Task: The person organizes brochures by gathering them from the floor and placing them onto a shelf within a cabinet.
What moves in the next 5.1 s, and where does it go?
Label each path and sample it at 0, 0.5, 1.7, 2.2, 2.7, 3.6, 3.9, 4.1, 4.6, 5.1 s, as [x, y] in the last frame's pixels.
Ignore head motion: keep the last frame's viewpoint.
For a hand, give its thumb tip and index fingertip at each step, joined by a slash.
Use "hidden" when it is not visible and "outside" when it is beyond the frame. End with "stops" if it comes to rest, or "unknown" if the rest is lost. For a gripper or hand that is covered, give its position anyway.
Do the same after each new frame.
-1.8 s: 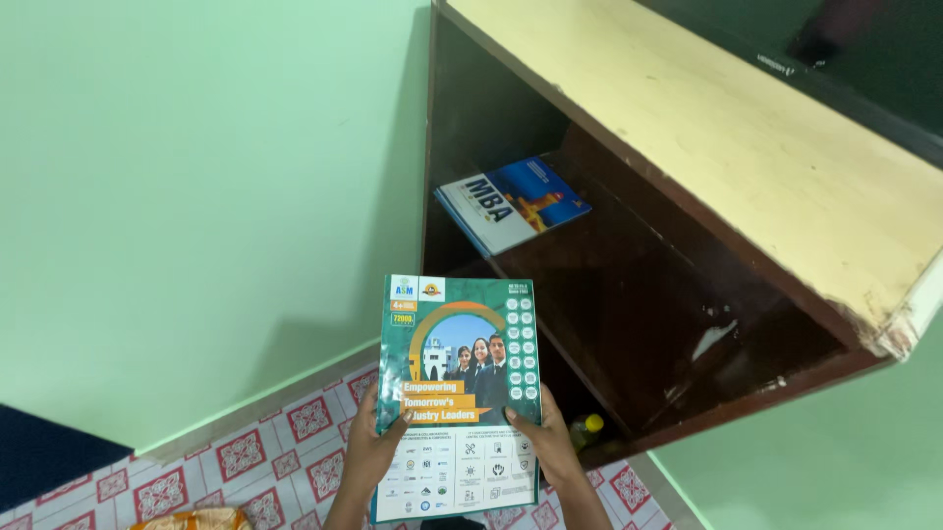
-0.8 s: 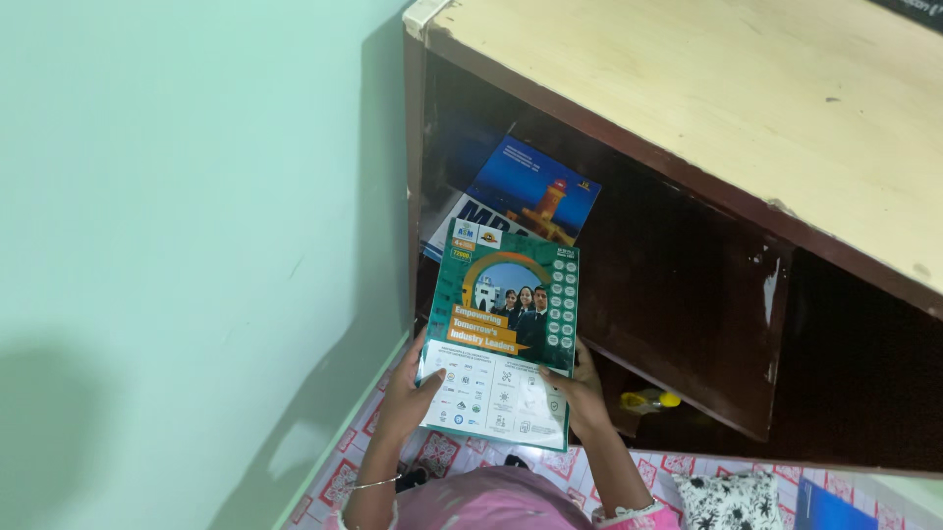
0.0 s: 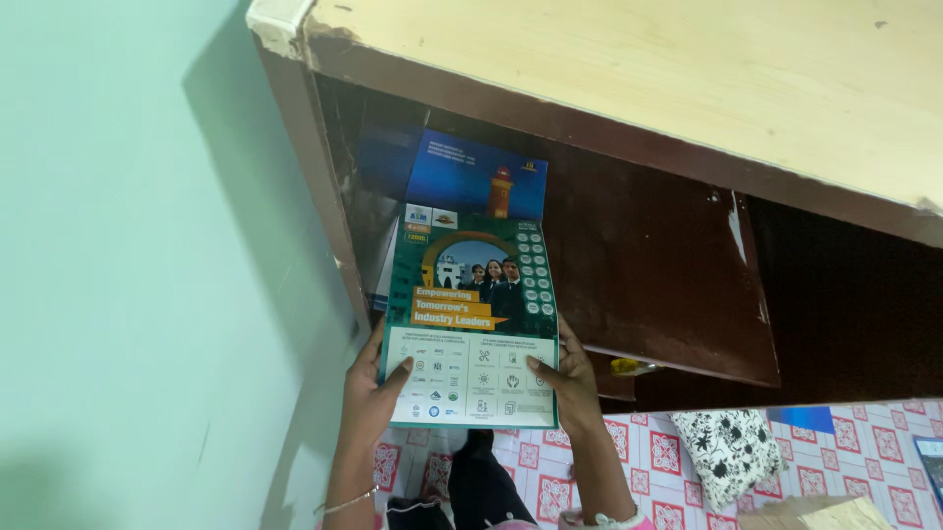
green and white brochure stack: [473, 317] [497, 247] [466, 229] [472, 224] [453, 234] hidden hidden hidden hidden hidden
left hand: [411, 363]/[390, 317] [414, 321]/[398, 273] [431, 290]/[437, 276] [450, 352]/[454, 317] outside/[522, 528] outside outside outside outside outside
right hand: [525, 364]/[548, 316] [558, 298]/[580, 257] [523, 278]/[537, 246] [538, 313]/[552, 291] outside outside outside outside outside outside

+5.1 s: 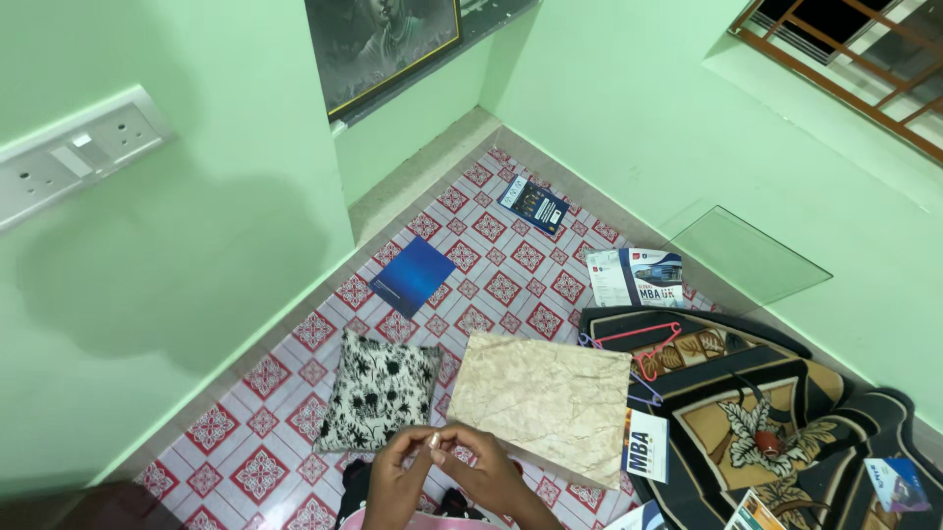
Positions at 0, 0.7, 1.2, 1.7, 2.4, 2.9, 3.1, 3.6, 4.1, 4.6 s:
left hand: [435, 447]/[437, 436] [362, 289]/[368, 289] [453, 153]/[458, 155] [538, 115]/[539, 119] [591, 78]/[591, 86] [640, 94]/[640, 103] [669, 95]/[667, 106] [685, 119]/[687, 127] [651, 210]/[655, 211] [663, 249]/[667, 247]
right hand: [434, 455]/[432, 446] [350, 299]/[355, 288] [446, 150]/[450, 145] [535, 106]/[537, 103] [582, 74]/[590, 74] [636, 87]/[641, 90] [665, 87]/[670, 89] [687, 107]/[688, 111] [660, 201]/[658, 207] [661, 249]/[665, 251]

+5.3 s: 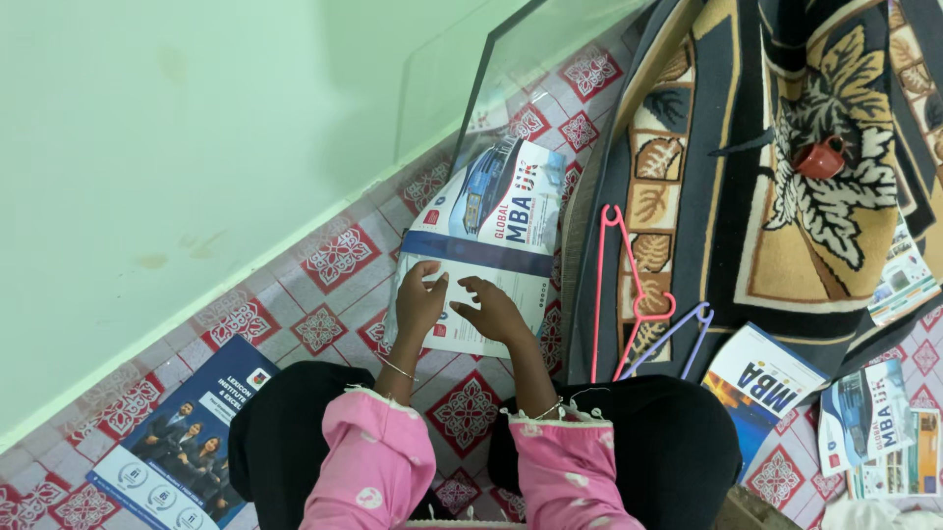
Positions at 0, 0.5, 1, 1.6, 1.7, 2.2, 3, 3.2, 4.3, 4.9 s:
white Global MBA UK brochure: [483, 247] [502, 247] [509, 252] [498, 262] [491, 264] [508, 293] [496, 309] [487, 314] [500, 334] [517, 321]
left hand: [444, 275]/[436, 267] [445, 266]/[421, 252] [442, 251]/[425, 237] [459, 256]/[451, 269] [469, 275]/[466, 276] [492, 308]/[485, 296] [507, 313]/[488, 278] [495, 299]/[461, 263] [352, 283]/[408, 258] [432, 295]/[408, 250]
right hand: [453, 310]/[462, 286] [466, 291]/[480, 277] [474, 285]/[484, 273] [460, 307]/[491, 248] [455, 312]/[492, 241] [477, 327]/[535, 242] [503, 316]/[508, 303] [513, 304]/[519, 297] [591, 353]/[586, 335] [600, 314]/[602, 285]

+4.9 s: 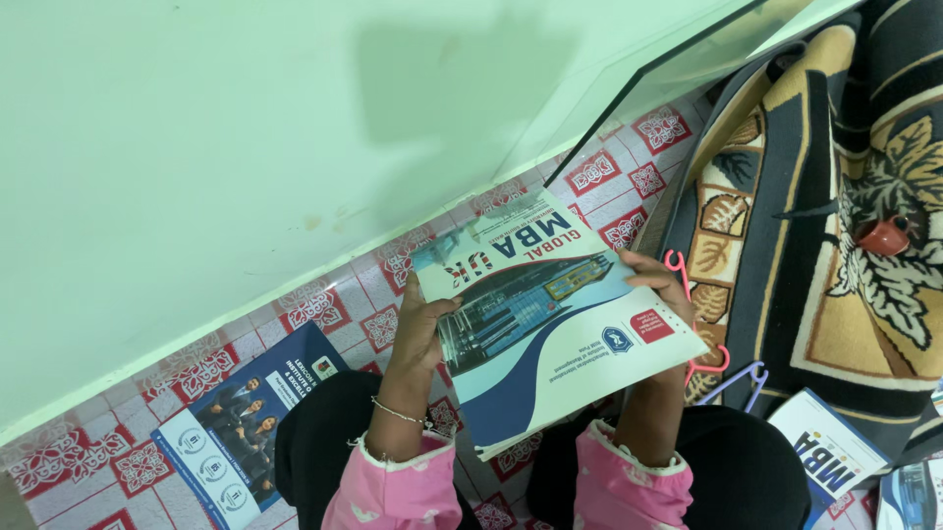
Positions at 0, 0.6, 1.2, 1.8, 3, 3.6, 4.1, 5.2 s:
white Global MBA UK brochure: [548, 317] [529, 321] [525, 317] [521, 373] [487, 273] [486, 276] [466, 245] [356, 195]
left hand: [460, 301]/[437, 260] [456, 313]/[442, 282] [478, 307]/[406, 265] [519, 348]/[502, 274] [390, 262]/[408, 284] [415, 251]/[417, 261] [417, 286]/[414, 287] [324, 253]/[315, 229]
right hand: [627, 309]/[627, 285] [645, 287]/[637, 311] [641, 277]/[636, 298] [556, 302]/[554, 325] [523, 321]/[522, 291] [526, 298]/[530, 273] [471, 276]/[472, 265] [387, 309]/[398, 297]

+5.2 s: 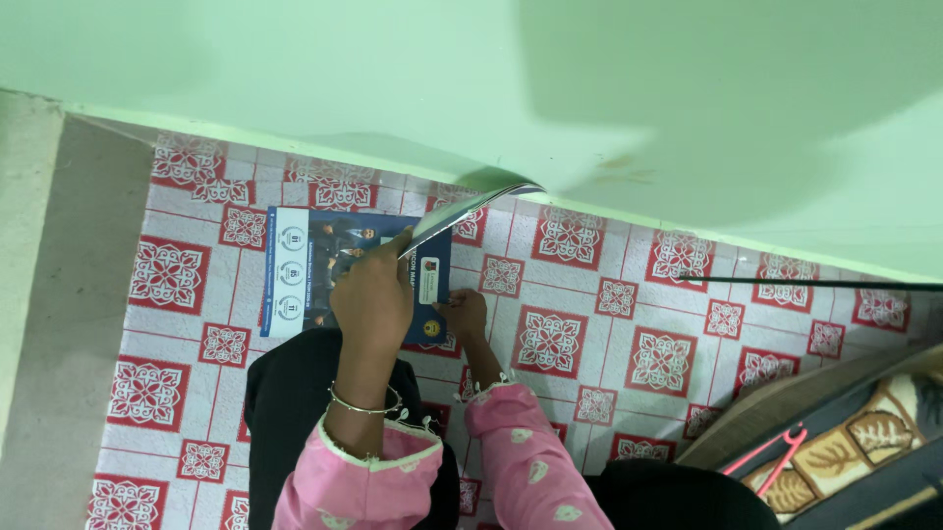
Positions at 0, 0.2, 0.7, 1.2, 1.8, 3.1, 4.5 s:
white Global MBA UK brochure: [460, 215] [449, 210] [440, 196] [443, 203] [467, 261] [411, 382] [565, 364]
dark blue Lexicon Management brochure: [351, 274] [367, 274] [351, 270] [342, 273] [382, 327] outside outside
left hand: [401, 258]/[405, 230] [392, 256]/[395, 233] [388, 251]/[387, 230] [396, 258]/[396, 234] [438, 298]/[447, 264] [519, 381]/[514, 357] [533, 366]/[539, 327]
right hand: [436, 306]/[452, 299] [444, 310]/[464, 299] [438, 312]/[460, 301] [432, 312]/[445, 310] [502, 309]/[502, 304] [663, 397]/[664, 382] [574, 377]/[578, 373]

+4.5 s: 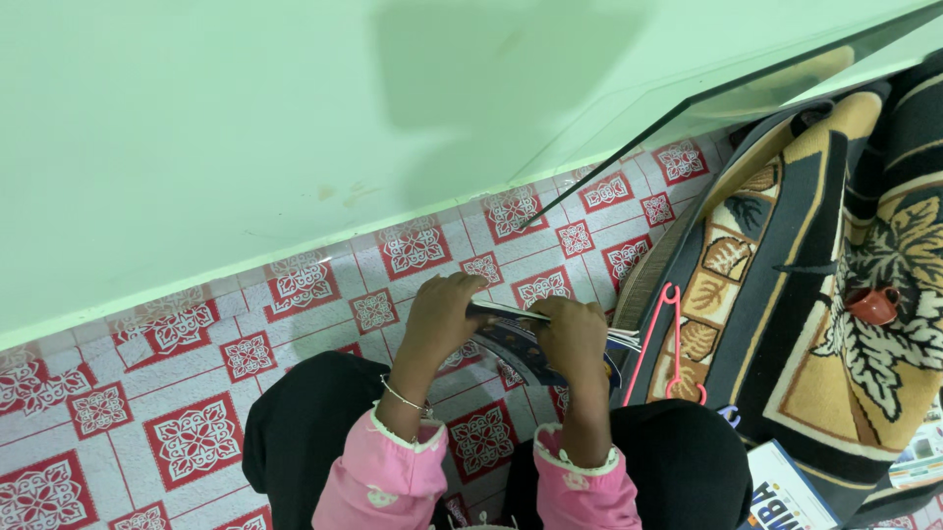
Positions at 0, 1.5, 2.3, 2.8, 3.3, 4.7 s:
white Global MBA UK brochure: [516, 311] [490, 298] hidden hidden hidden hidden
dark blue Lexicon Management brochure: [519, 342] [491, 318] [438, 387] outside hidden hidden
left hand: [490, 321]/[485, 285] [436, 304]/[435, 302] [320, 380]/[319, 373] outside/[55, 504] unknown
right hand: [527, 320]/[529, 315] [545, 313]/[552, 307] [546, 351]/[554, 350] outside unknown

